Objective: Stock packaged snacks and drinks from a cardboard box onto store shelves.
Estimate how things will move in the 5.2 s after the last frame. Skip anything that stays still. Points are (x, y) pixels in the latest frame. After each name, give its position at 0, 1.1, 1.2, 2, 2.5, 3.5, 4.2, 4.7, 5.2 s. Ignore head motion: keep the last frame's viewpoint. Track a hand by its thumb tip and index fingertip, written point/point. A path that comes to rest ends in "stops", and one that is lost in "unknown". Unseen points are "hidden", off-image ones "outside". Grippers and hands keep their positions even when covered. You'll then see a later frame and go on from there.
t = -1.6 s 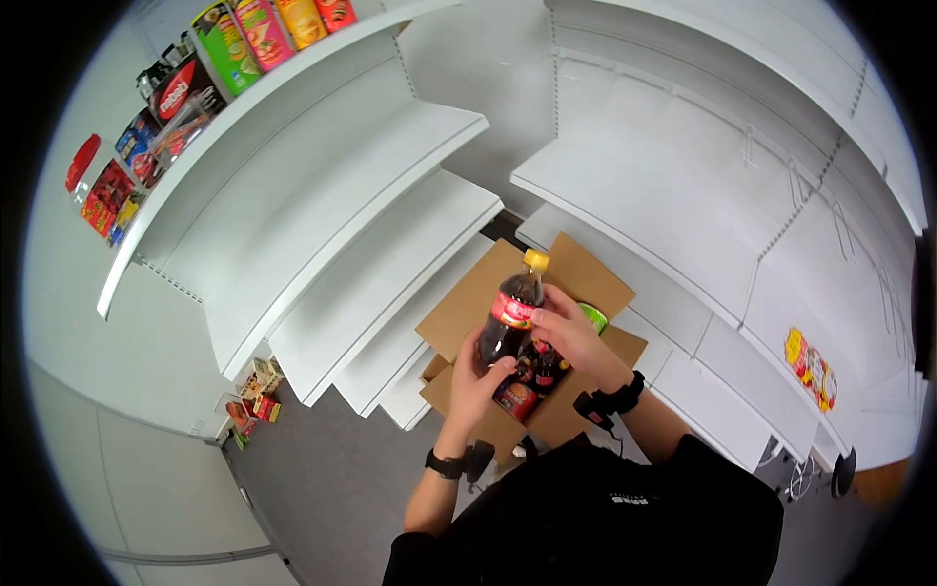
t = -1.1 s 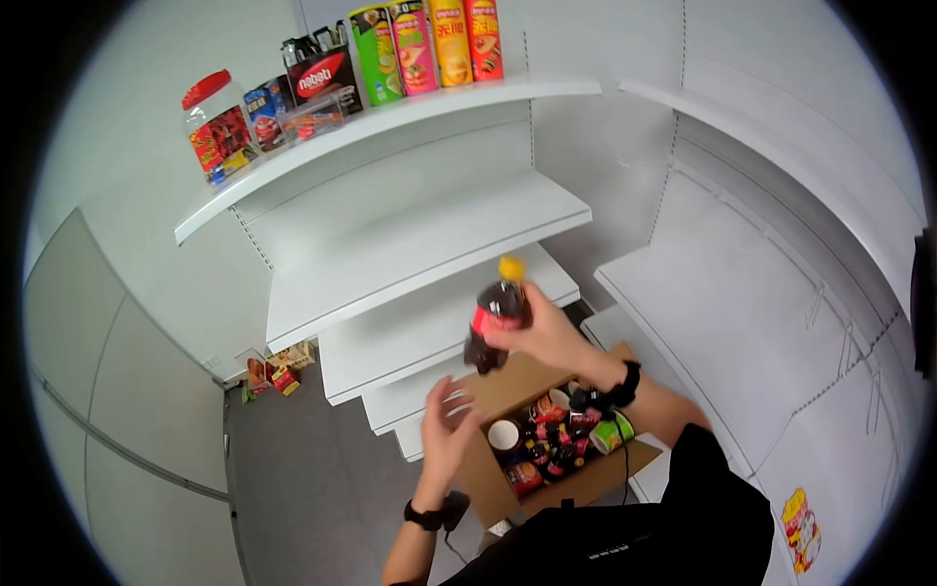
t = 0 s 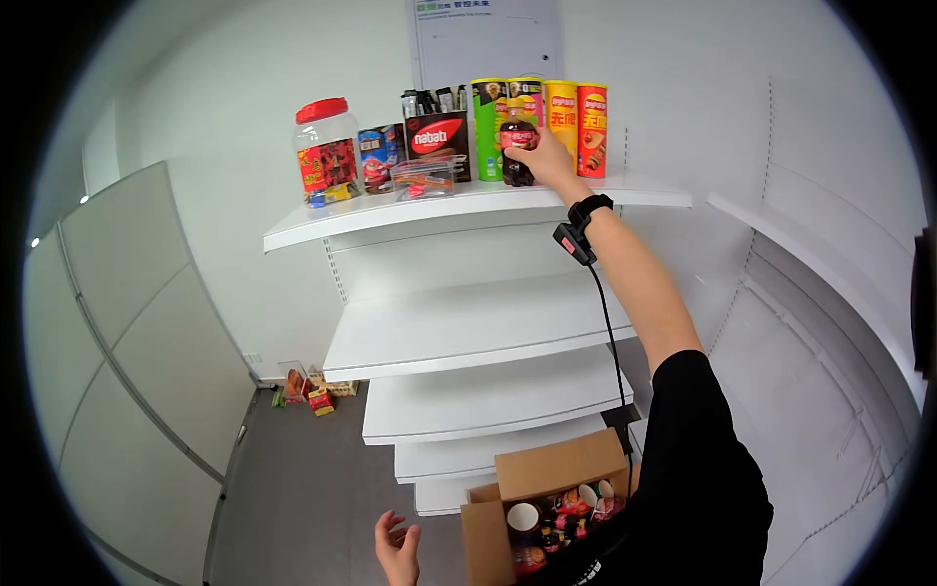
small cola bottle with yellow cap: hidden hidden hidden (577, 518) (571, 504) (552, 532) (553, 496) (539, 476) (566, 345)
left hand: (415, 529)/(392, 513) (519, 546)/(515, 537) (532, 550)/(527, 543) (582, 524)/(583, 516) (579, 507)/(575, 499) (534, 515)/(558, 509) (546, 487)/(551, 476) (548, 491)/(537, 456) (506, 468)/(482, 431)
right hand: (506, 150)/(529, 135) (633, 554)/(622, 554) (638, 557)/(627, 559) (660, 573)/(648, 574) (651, 569)/(640, 568) (569, 539)/(540, 535) (549, 515)/(545, 501) (554, 482)/(552, 459) (564, 363)/(563, 326)

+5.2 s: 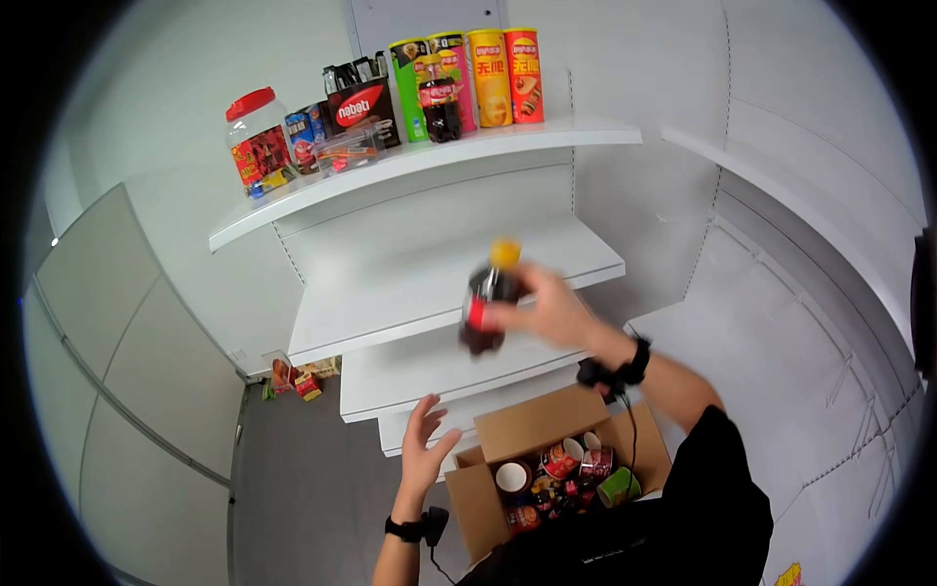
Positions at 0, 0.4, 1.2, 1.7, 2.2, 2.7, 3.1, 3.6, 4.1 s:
small cola bottle with yellow cap: (489, 300) (482, 93) (480, 95) stops
small cola bottle with yellow cap: (579, 484) (579, 484) (579, 484) (579, 484) (579, 484) (579, 484) (579, 484) (576, 483) (550, 481)
left hand: (459, 433)/(432, 396) (410, 463)/(386, 441) (397, 490)/(377, 471) (405, 492)/(391, 473) (477, 505)/(474, 495) (535, 507)/(531, 504) (561, 493)/(560, 480) (560, 493)/(562, 478) (542, 476)/(526, 490)
right hand: (489, 319)/(490, 280) (463, 84)/(493, 73) (465, 104)/(490, 83) (490, 173)/(517, 148) (598, 462)/(588, 472) (618, 514)/(605, 519) (638, 513)/(625, 519) (650, 514)/(637, 518) (592, 495)/(594, 494)

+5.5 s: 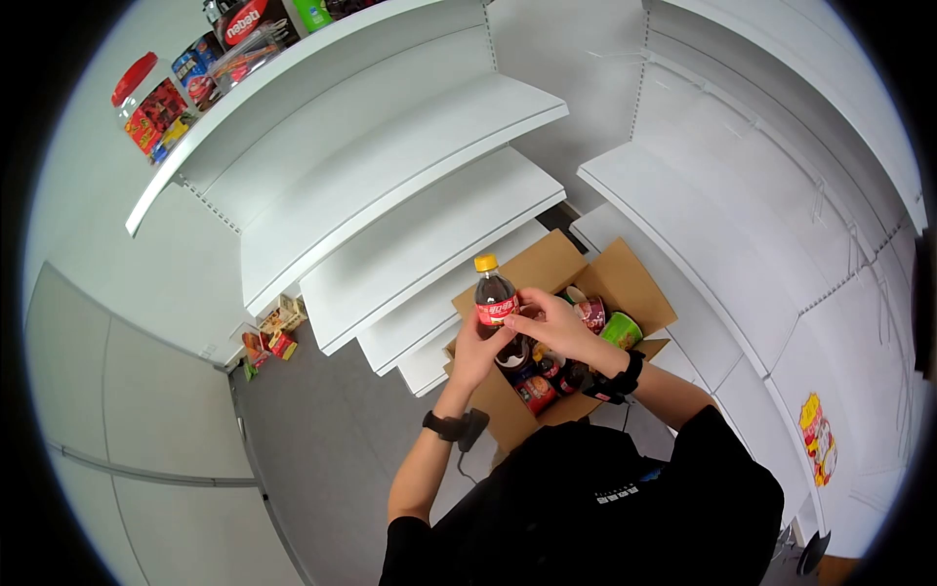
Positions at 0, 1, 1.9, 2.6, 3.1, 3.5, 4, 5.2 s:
small cola bottle with yellow cap: (498, 311) outside outside hidden hidden hidden hidden hidden
small cola bottle with yellow cap: hidden hidden hidden (549, 364) (549, 364) (549, 364) (557, 364) (530, 330)
left hand: (515, 326)/(502, 303) (456, 324)/(414, 306) (440, 349)/(405, 341) (482, 365)/(474, 356) (533, 381)/(526, 378) (579, 378)/(562, 362) (579, 371)/(563, 355) (520, 360)/(508, 338)
right hand: (510, 322)/(511, 301) outside outside (573, 244)/(565, 250) (635, 342)/(627, 347) (639, 341)/(628, 350) (675, 357)/(664, 362) (554, 310)/(546, 306)

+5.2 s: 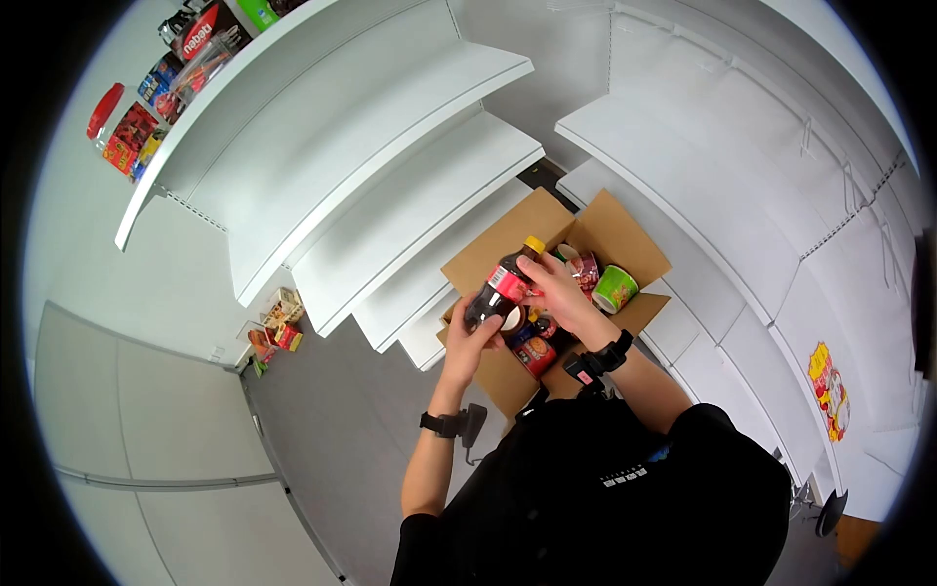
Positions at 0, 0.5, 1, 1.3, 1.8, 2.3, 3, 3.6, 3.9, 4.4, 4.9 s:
small cola bottle with yellow cap: (505, 286) (502, 223) (458, 129) outside outside outside stops
left hand: (493, 316)/(483, 295) (471, 247)/(509, 254) (458, 224)/(443, 206) (423, 262)/(407, 252) (413, 306)/(396, 297) (421, 282)/(402, 272) (435, 303)/(428, 291) (501, 327)/(501, 326) (516, 333)/(514, 334) (586, 320)/(576, 317) (596, 325)/(586, 323)
right hand: (523, 261)/(517, 258) (523, 216)/(508, 198) (466, 119)/(446, 102) outside outside outside (486, 47)/(482, 50) (627, 294)/(615, 303) (638, 308)/(627, 318) (645, 305)/(633, 318) (667, 282)/(655, 295)

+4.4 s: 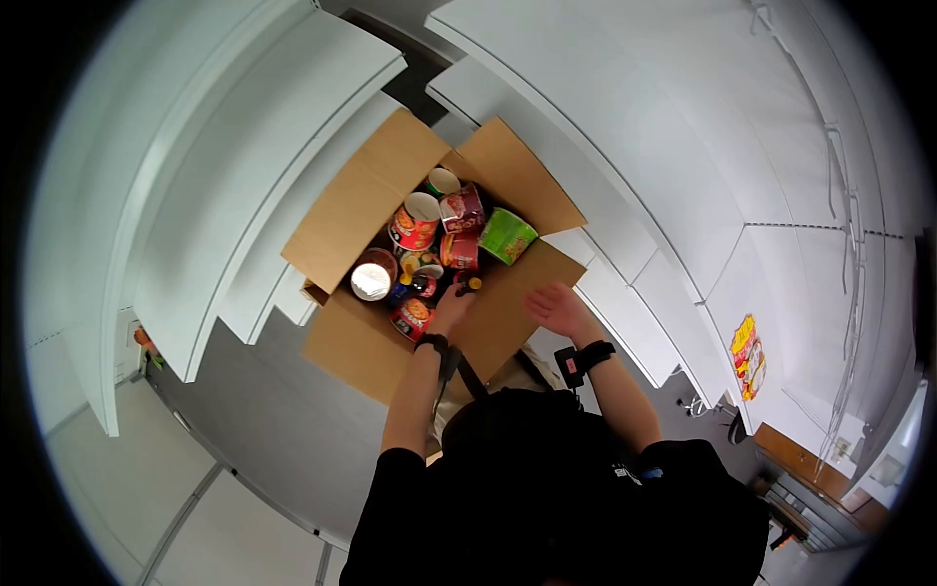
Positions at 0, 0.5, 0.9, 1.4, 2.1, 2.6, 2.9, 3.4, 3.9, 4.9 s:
small cola bottle with yellow cap: (463, 287) (464, 276) (455, 286) (429, 330) (401, 442) hidden hidden hidden hidden hidden
left hand: (475, 296)/(461, 283) (487, 283)/(473, 274) (471, 292)/(459, 277) (428, 301)/(402, 295) (360, 414)/(348, 394) (303, 475)/(296, 459) (274, 504)/(270, 490) (275, 494)/(272, 478) (284, 469)/(276, 451) (360, 354)/(364, 353)
right hand: (552, 282)/(535, 290) (583, 255)/(565, 263) (565, 236)/(549, 245) (453, 332)/(444, 276) (407, 414)/(389, 345) unknown

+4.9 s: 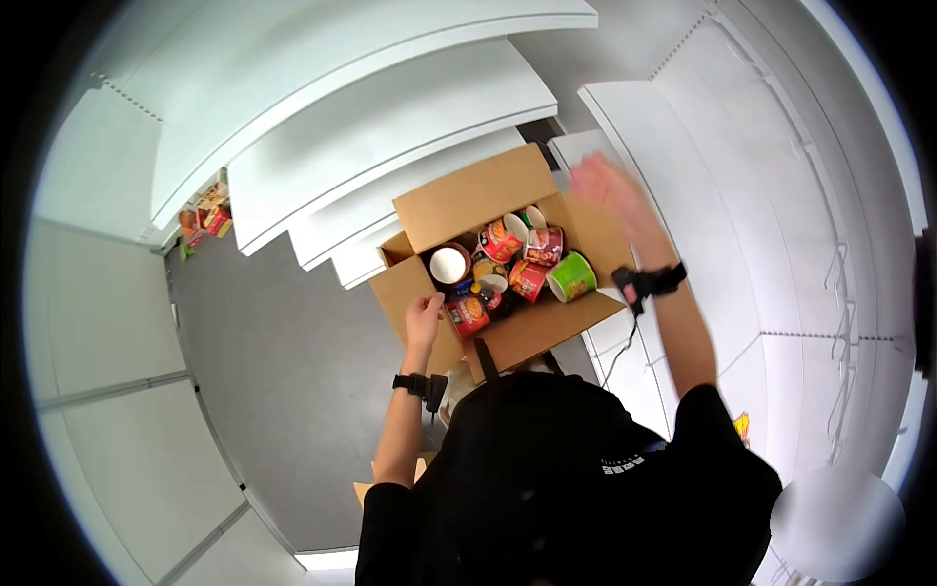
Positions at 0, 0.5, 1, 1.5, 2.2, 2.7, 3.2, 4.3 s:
small cola bottle with yellow cap: (498, 303) (498, 303) (498, 303) (491, 299) (488, 301) (487, 266) (484, 281) (514, 168)
left hand: (440, 296)/(441, 299) (476, 297)/(472, 305) (483, 292)/(474, 293) (487, 283)/(471, 282) (495, 297)/(478, 287) (473, 264)/(461, 259) (457, 246)/(458, 250) (527, 242)/(491, 189)
right hand: (600, 158)/(581, 163) (646, 327)/(628, 326) (626, 271)/(607, 276) (653, 268)/(639, 273) (627, 267)/(612, 269) (519, 284)/(515, 265) (482, 313)/(485, 267) (525, 207)/(524, 157)

